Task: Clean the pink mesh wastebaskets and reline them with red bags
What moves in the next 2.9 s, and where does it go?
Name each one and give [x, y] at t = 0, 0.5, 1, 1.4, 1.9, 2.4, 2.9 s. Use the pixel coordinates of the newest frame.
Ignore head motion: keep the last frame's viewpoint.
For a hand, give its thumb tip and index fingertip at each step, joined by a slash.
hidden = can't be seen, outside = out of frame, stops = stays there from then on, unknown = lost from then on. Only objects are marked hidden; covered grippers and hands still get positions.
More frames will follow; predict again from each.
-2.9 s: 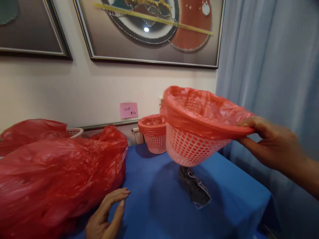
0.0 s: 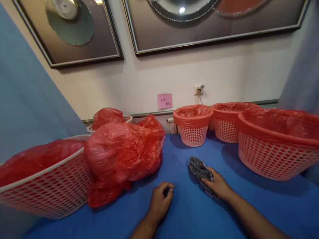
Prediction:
dark gray cloth: [201, 173] [202, 176] [203, 179] [202, 179] [197, 184] stops
pale pink mesh basket with loose red bag: [49, 178] [49, 178] [43, 191] [25, 195] [20, 191] [19, 199] [17, 203]
large bulging red plastic bag: [126, 153] [126, 153] [126, 153] [126, 153] [126, 153] [125, 157] [138, 146]
left hand: [172, 189]/[176, 190] [144, 190]/[148, 188] [59, 179]/[52, 172] [33, 180]/[22, 191] [24, 180]/[10, 195] [38, 201]/[30, 213] [32, 213]/[25, 225]

